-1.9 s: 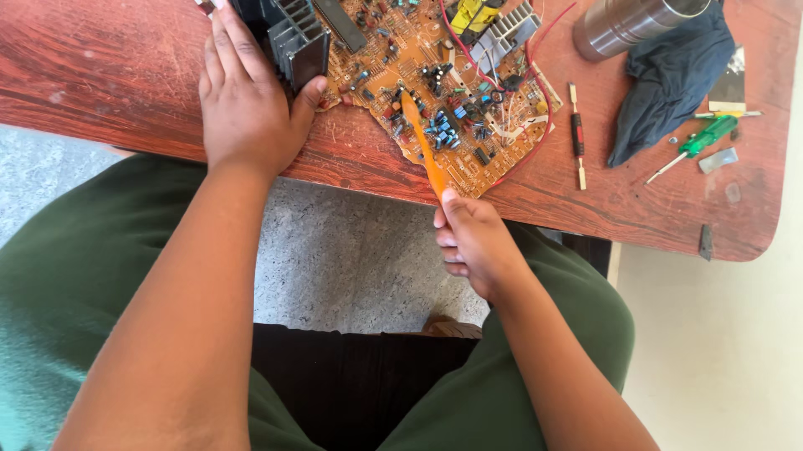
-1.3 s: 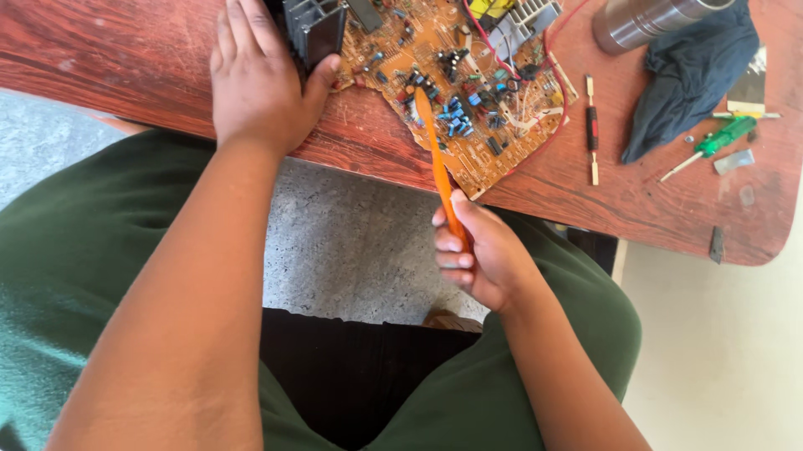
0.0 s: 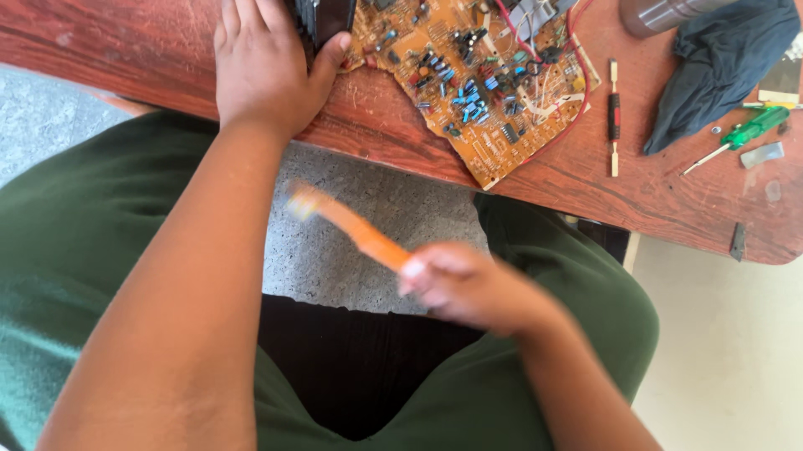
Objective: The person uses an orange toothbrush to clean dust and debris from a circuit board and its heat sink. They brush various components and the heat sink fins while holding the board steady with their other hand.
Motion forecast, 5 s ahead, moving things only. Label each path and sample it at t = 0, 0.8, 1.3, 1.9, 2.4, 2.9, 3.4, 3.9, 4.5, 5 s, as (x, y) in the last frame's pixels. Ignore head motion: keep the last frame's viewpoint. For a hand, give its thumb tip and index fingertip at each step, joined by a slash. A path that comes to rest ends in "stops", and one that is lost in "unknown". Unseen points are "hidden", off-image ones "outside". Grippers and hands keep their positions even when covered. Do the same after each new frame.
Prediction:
orange toothbrush: (364, 236) (607, 78) (574, 83) (564, 89) (532, 80) (496, 76) (495, 78) (494, 75) (517, 93) (547, 125)
large circuit board with black heat sink: (437, 23) outside outside outside outside outside outside outside outside outside
left hand: (337, 42)/outside (427, 111)/(423, 103) (446, 103)/(427, 96) (434, 126)/(443, 119) (423, 132)/(431, 114) (414, 136)/(403, 129) (431, 121)/(413, 141) (429, 125)/(422, 146) (424, 124)/(404, 117) (429, 132)/(437, 120)
right hand: (407, 280)/(403, 297) (605, 124)/(564, 150) (498, 141)/(525, 161) (497, 146)/(520, 162) (460, 149)/(503, 162) (455, 150)/(495, 163) (450, 151)/(494, 165) (453, 155)/(495, 165) (509, 159)/(524, 161) (553, 190)/(556, 202)

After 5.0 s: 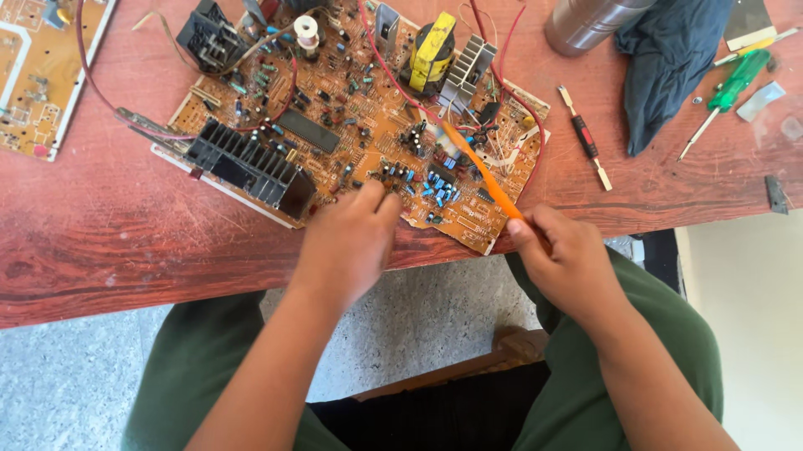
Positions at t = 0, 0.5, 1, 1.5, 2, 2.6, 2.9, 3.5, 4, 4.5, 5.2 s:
orange toothbrush: (487, 177) (486, 212) (492, 211) (497, 214) (481, 210) (484, 213) (498, 217) (481, 212) (475, 213) (482, 215) (488, 219)
large circuit board with black heat sink: (364, 113) (366, 121) (359, 120) (356, 119) (357, 120) (351, 129) (346, 126) (354, 125) stops
left hand: (386, 225)/(388, 214) (383, 223)/(386, 222) (386, 228)/(394, 212) (396, 229)/(402, 202) (387, 230)/(405, 207) (387, 222)/(397, 210) (387, 226)/(394, 209) (389, 232)/(400, 218) (393, 233)/(398, 213) (397, 236)/(400, 220) (387, 234)/(392, 224)
right hand: (513, 231)/(524, 237) (504, 245)/(515, 252) (520, 246)/(527, 250) (518, 249)/(533, 255) (515, 247)/(525, 249) (512, 252)/(526, 250) (524, 253)/(542, 253) (505, 253)/(522, 255) (494, 250)/(514, 253) (500, 253)/(517, 255) (508, 260)/(531, 268)

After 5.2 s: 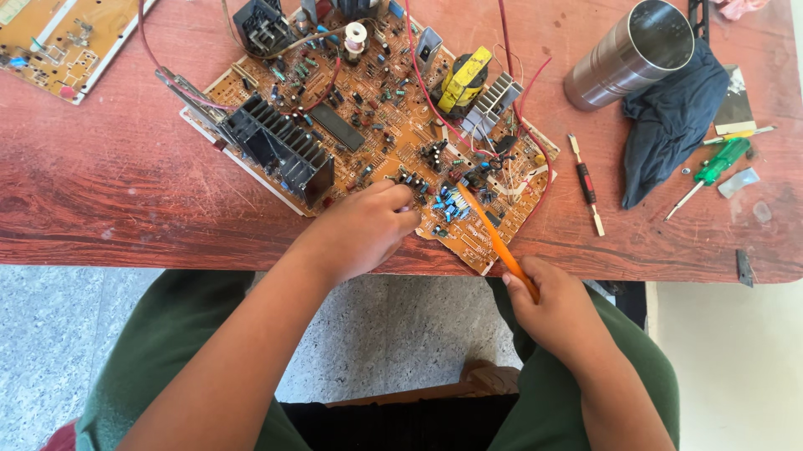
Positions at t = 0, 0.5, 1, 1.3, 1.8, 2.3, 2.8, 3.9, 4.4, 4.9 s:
left hand: (400, 236)/(407, 227) (398, 236)/(404, 230) (399, 229)/(395, 228) (398, 228)/(396, 221) (394, 226)/(395, 216) (394, 235)/(391, 219) (398, 238)/(392, 225) (393, 233)/(391, 219) (402, 223)/(387, 225) (405, 230)/(389, 227)
right hand: (509, 277)/(529, 288) (508, 275)/(526, 283) (511, 275)/(525, 283) (506, 280)/(520, 283) (512, 281)/(528, 279) (503, 271)/(514, 272) (505, 270)/(513, 267) (506, 277)/(522, 277) (527, 281)/(537, 281) (530, 283)/(539, 285)

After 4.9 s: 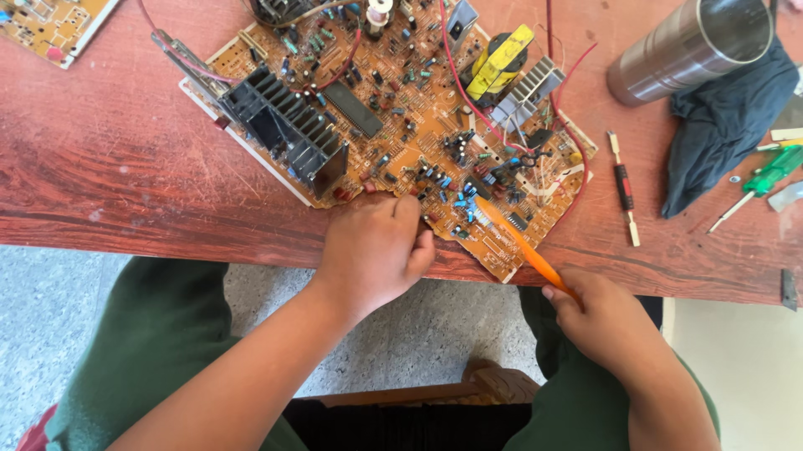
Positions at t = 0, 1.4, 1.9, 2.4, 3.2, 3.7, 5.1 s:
left hand: (422, 231)/(406, 227) (428, 235)/(415, 231) (426, 228)/(422, 205) (419, 226)/(428, 208) (415, 222)/(427, 200) (426, 228)/(436, 217) (431, 234)/(424, 223)
right hand: (551, 291)/(560, 294) (531, 290)/(541, 297) (542, 302)/(555, 311) (545, 299)/(556, 303) (539, 306)/(552, 310) (531, 299)/(534, 298) (520, 277)/(538, 297)

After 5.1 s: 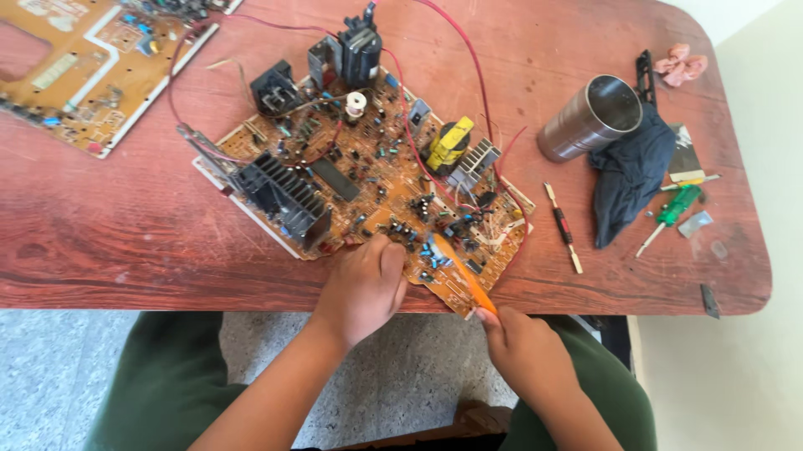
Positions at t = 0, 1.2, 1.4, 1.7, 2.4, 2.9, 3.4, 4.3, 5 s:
orange toothbrush: (470, 279) (475, 284) (466, 265) (481, 276) (459, 266) (464, 275) (466, 266) (471, 282) (471, 278)
left hand: (397, 270)/(389, 261) (378, 269)/(380, 266) (378, 268)/(379, 265) (380, 270)/(380, 266) (387, 266)/(385, 262) (380, 268)/(376, 262) (401, 265)/(390, 261) (386, 254)/(387, 253) (386, 258)/(388, 258)
right hand: (478, 305)/(496, 323) (480, 307)/(493, 321) (479, 305)/(493, 326) (503, 308)/(510, 327) (487, 300)/(497, 316) (496, 308)/(508, 320) (500, 313)/(504, 321) (503, 317)/(510, 337) (498, 317)/(506, 338)

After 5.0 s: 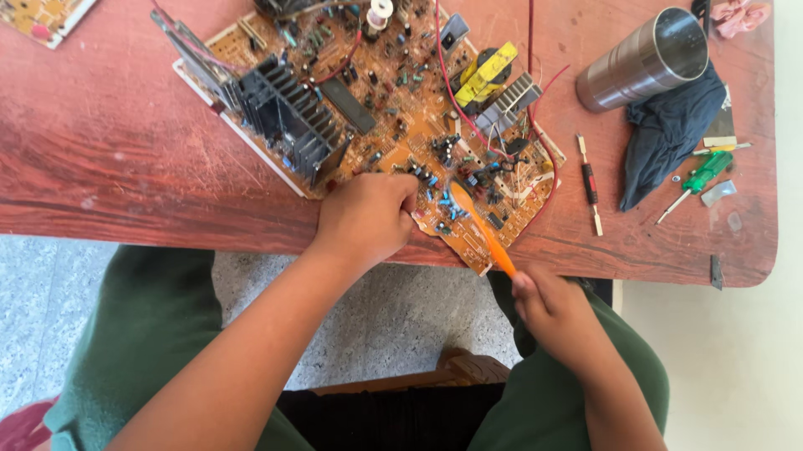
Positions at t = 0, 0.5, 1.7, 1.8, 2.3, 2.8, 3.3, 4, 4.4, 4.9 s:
left hand: (402, 207)/(405, 207) (403, 203)/(408, 202) (406, 222)/(409, 207) (412, 212)/(407, 206) (415, 206)/(404, 207) stops
right hand: (515, 277)/(519, 297) (518, 273)/(521, 288) (525, 273)/(526, 291) (525, 275)/(526, 295) (510, 281)/(514, 300) (525, 271)/(527, 266) (535, 262)/(532, 253) (550, 271)/(541, 256) (541, 260)/(538, 254) (550, 257)/(545, 260)

